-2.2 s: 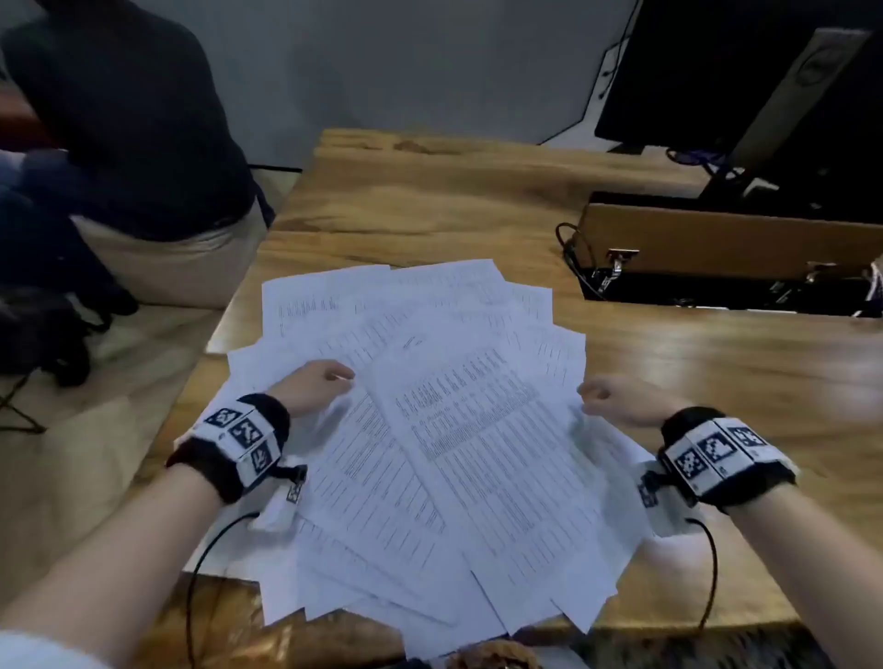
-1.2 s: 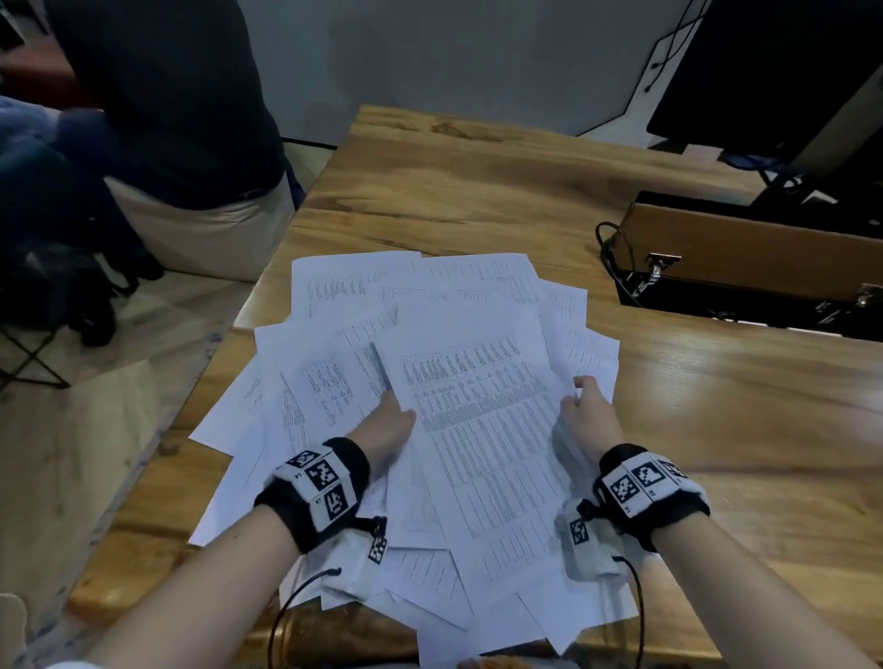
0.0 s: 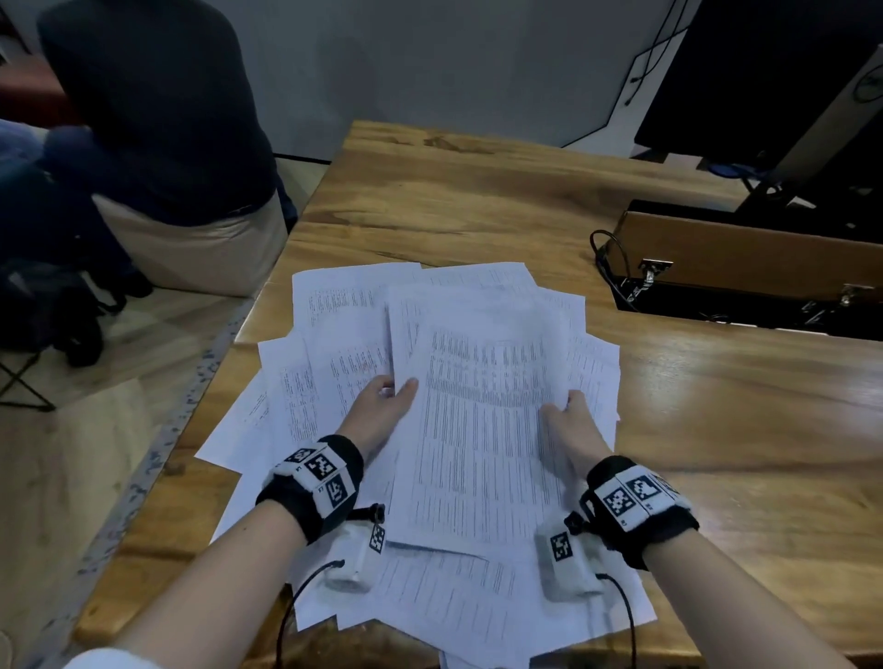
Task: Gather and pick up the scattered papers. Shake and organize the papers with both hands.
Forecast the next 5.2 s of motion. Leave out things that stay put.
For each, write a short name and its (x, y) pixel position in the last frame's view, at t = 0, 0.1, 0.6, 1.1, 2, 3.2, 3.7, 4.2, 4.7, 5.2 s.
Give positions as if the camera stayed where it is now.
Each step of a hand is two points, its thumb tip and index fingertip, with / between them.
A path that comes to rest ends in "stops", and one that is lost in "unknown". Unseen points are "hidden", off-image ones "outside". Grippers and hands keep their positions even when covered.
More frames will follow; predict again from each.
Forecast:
white printed paper sheets: (476, 428) (477, 429) (474, 416) (424, 419) (461, 415) (466, 418) (450, 406) (502, 169) (478, 266) (435, 348)
left hand: (422, 375)/(409, 383) (434, 395)/(418, 395) (437, 385)/(417, 392) (368, 402)/(331, 377) (418, 398)/(400, 378) (418, 409)/(396, 386) (405, 397)/(384, 360) (417, 196)/(375, 152) (430, 231)/(365, 183) (370, 297)/(366, 278)
right hand: (553, 403)/(553, 397) (548, 405)/(553, 401) (534, 413)/(534, 396) (568, 403)/(598, 416) (556, 366)/(548, 382) (521, 407)/(519, 391) (507, 406)/(505, 390) (560, 217)/(583, 177) (536, 246)/(565, 199) (516, 319)/(521, 295)

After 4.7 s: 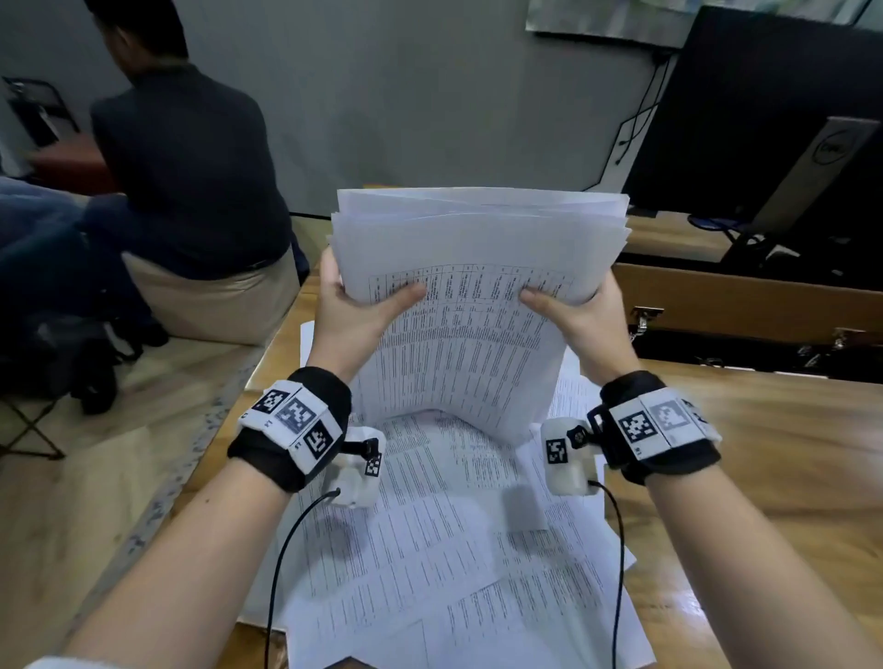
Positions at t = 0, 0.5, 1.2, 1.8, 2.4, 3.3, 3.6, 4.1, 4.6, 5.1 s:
white printed paper sheets: (469, 317) (432, 393) (413, 450) (425, 463) (426, 479) (405, 468) (420, 465) (430, 443) (432, 473) (444, 460)
left hand: (424, 288)/(368, 246) (372, 346)/(368, 328) (343, 414)/(337, 401) (362, 421)/(360, 406) (364, 430)/(365, 419) (334, 435)/(319, 416) (358, 434)/(354, 415) (364, 415)/(361, 421) (373, 434)/(370, 425) (403, 437)/(392, 414)
right hand: (521, 298)/(546, 256) (508, 365)/(513, 342) (519, 435)/(520, 425) (515, 425)/(509, 420) (530, 399)/(518, 413) (543, 452)/(598, 454) (522, 453)/(549, 423) (539, 445)/(531, 427) (515, 422)/(517, 454) (498, 441)/(508, 421)

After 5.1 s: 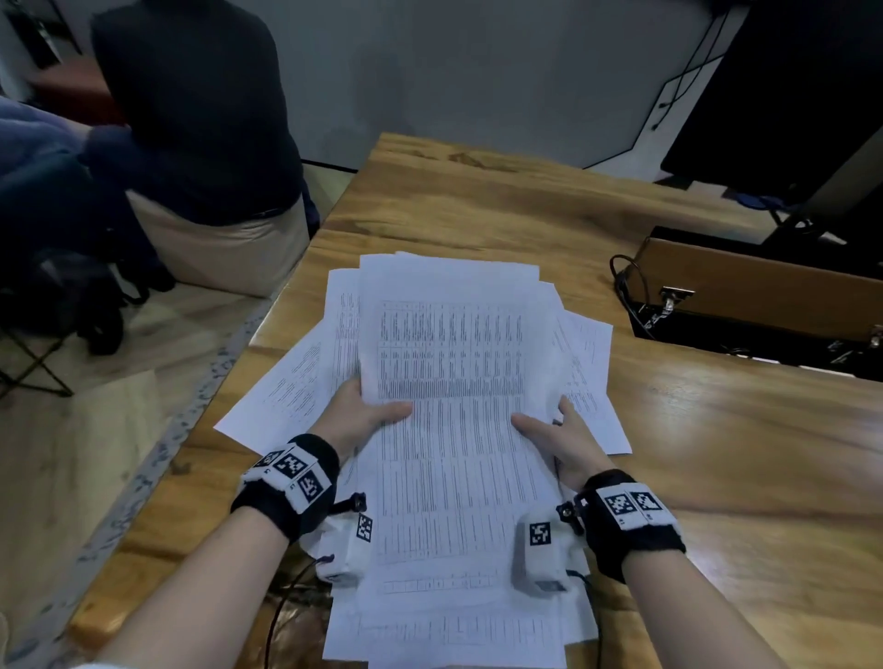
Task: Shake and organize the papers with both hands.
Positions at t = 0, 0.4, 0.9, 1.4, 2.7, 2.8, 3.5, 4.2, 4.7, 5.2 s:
white printed paper sheets: (453, 435) (495, 389) (488, 421) (478, 442) (454, 464) (452, 454) (532, 243) (546, 279) (548, 279) (540, 288)
left hand: (412, 408)/(401, 383) (340, 370)/(321, 345) (312, 383)/(298, 392) (364, 414)/(365, 395) (403, 447)/(386, 387) (406, 434)/(390, 375) (456, 240)/(404, 183) (523, 237)/(436, 147) (493, 124)/(481, 117) (460, 109)/(434, 133)
right hand: (510, 419)/(521, 399) (569, 376)/(571, 362) (571, 414)/(572, 398) (547, 420)/(543, 411) (494, 446)/(505, 436) (503, 443)/(510, 428) (607, 269)/(632, 241) (704, 219)/(672, 184) (633, 218)/(658, 179) (593, 280)/(605, 252)

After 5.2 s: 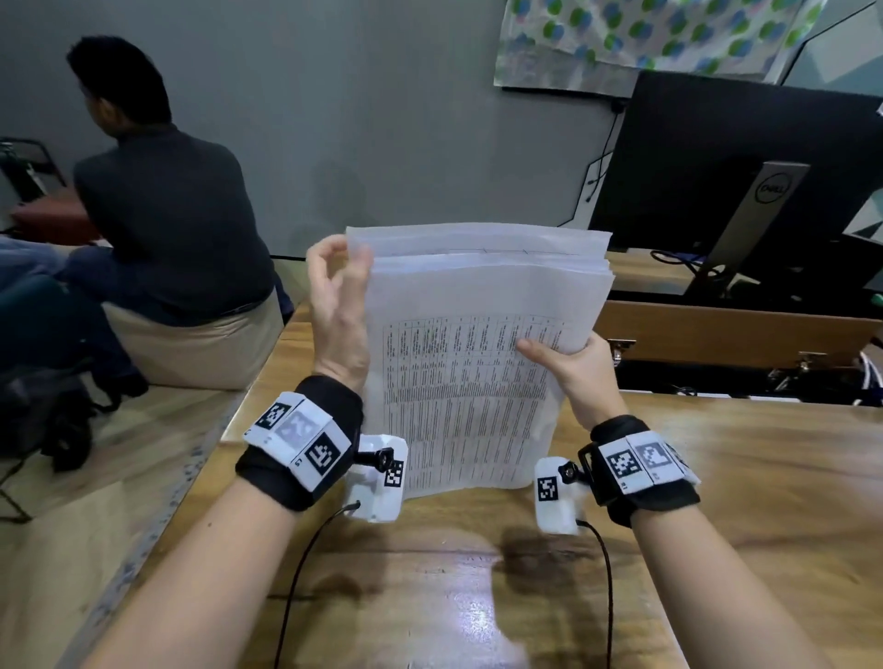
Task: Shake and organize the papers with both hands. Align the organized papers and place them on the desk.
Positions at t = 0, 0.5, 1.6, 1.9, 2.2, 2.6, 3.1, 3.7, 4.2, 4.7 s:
white printed paper sheets: (469, 361) (473, 367) (466, 359) (485, 404) (467, 446) (463, 411) stops
left hand: (375, 237)/(361, 253) (427, 358)/(391, 321) (371, 371)/(368, 363) (344, 448)/(359, 406) (368, 441)/(361, 417) (367, 401)/(352, 383) (386, 392)/(365, 373) (369, 352)/(343, 347) (347, 343)/(339, 356) (348, 333)/(338, 338)
right hand: (517, 348)/(526, 323) (517, 376)/(530, 347) (538, 420)/(542, 406) (570, 446)/(570, 420) (544, 457)/(546, 435) (556, 421)/(568, 398) (560, 397)/(578, 382) (592, 346)/(601, 368) (591, 337)/(609, 366) (599, 349)/(607, 351)

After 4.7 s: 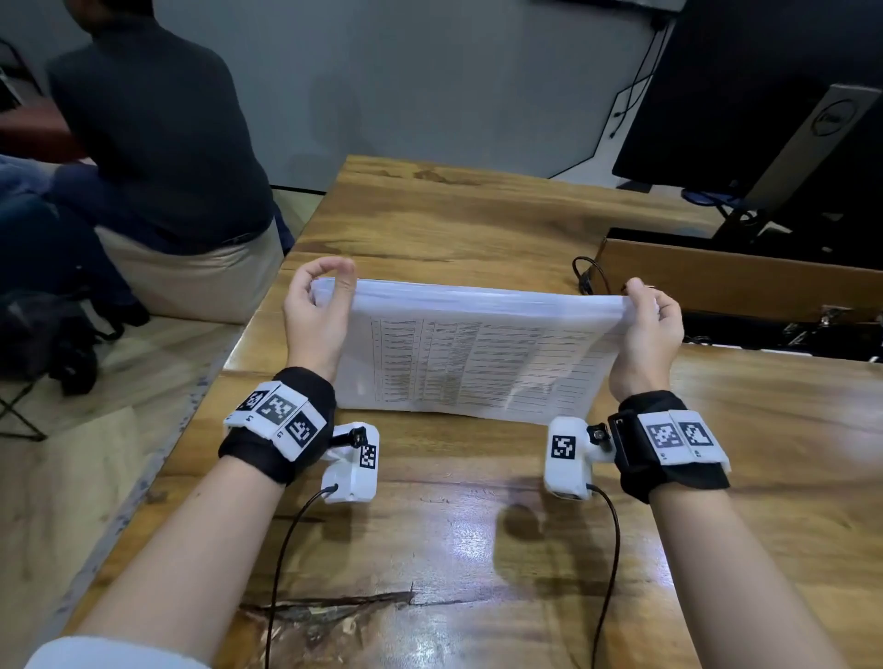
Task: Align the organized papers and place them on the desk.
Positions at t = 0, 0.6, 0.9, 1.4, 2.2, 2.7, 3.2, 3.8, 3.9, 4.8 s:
white printed paper sheets: (476, 349) (459, 349) (474, 297) (473, 343) (477, 340) (472, 248) (495, 291) (498, 294) (494, 297) (489, 314)
left hand: (355, 256)/(344, 262) (375, 286)/(350, 280) (372, 263)/(344, 263) (380, 325)/(361, 306) (403, 325)/(397, 299) (401, 260)/(389, 241) (449, 249)/(434, 218) (464, 191)/(429, 183) (458, 190)/(424, 183) (456, 279)/(417, 254)
right hand: (626, 288)/(635, 290) (567, 338)/(584, 314) (587, 297)/(607, 281) (575, 337)/(591, 319) (479, 314)/(501, 299) (546, 250)/(555, 238) (574, 252)/(605, 224) (638, 169)/(630, 192) (632, 183)/(634, 182) (548, 307)/(559, 280)

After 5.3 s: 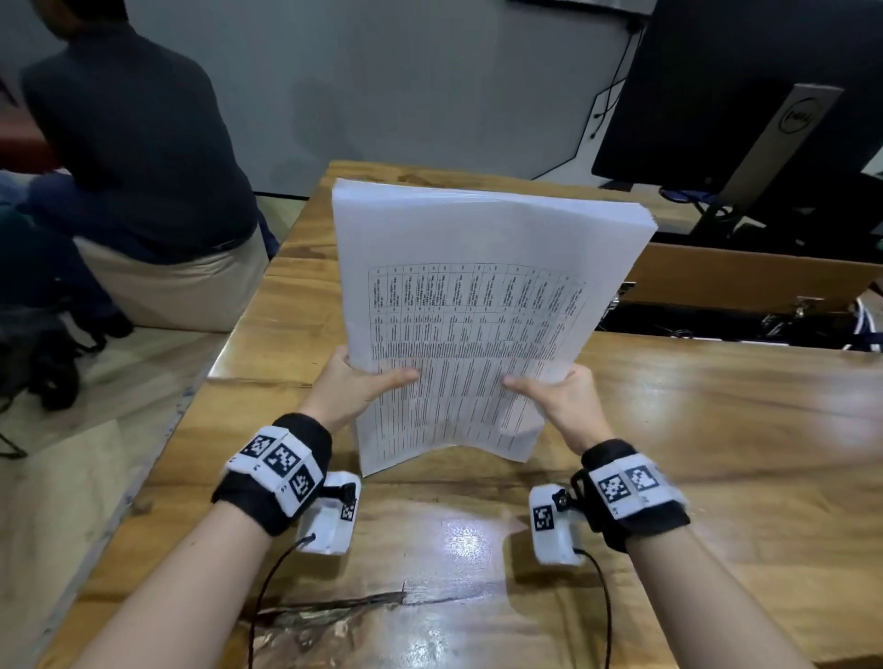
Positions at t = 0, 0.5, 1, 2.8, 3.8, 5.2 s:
white printed paper sheets: (469, 324) (450, 311) (456, 393) (453, 396) (482, 298) (494, 372)
left hand: (417, 379)/(412, 346) (424, 362)/(406, 347) (368, 430)/(374, 438) (380, 434)/(376, 425) (409, 304)/(410, 283) (447, 386)/(440, 398)
right hand: (504, 381)/(510, 357) (514, 386)/(513, 376) (511, 425)/(516, 441) (523, 443)/(516, 443) (553, 318)/(558, 300) (550, 394)/(548, 393)

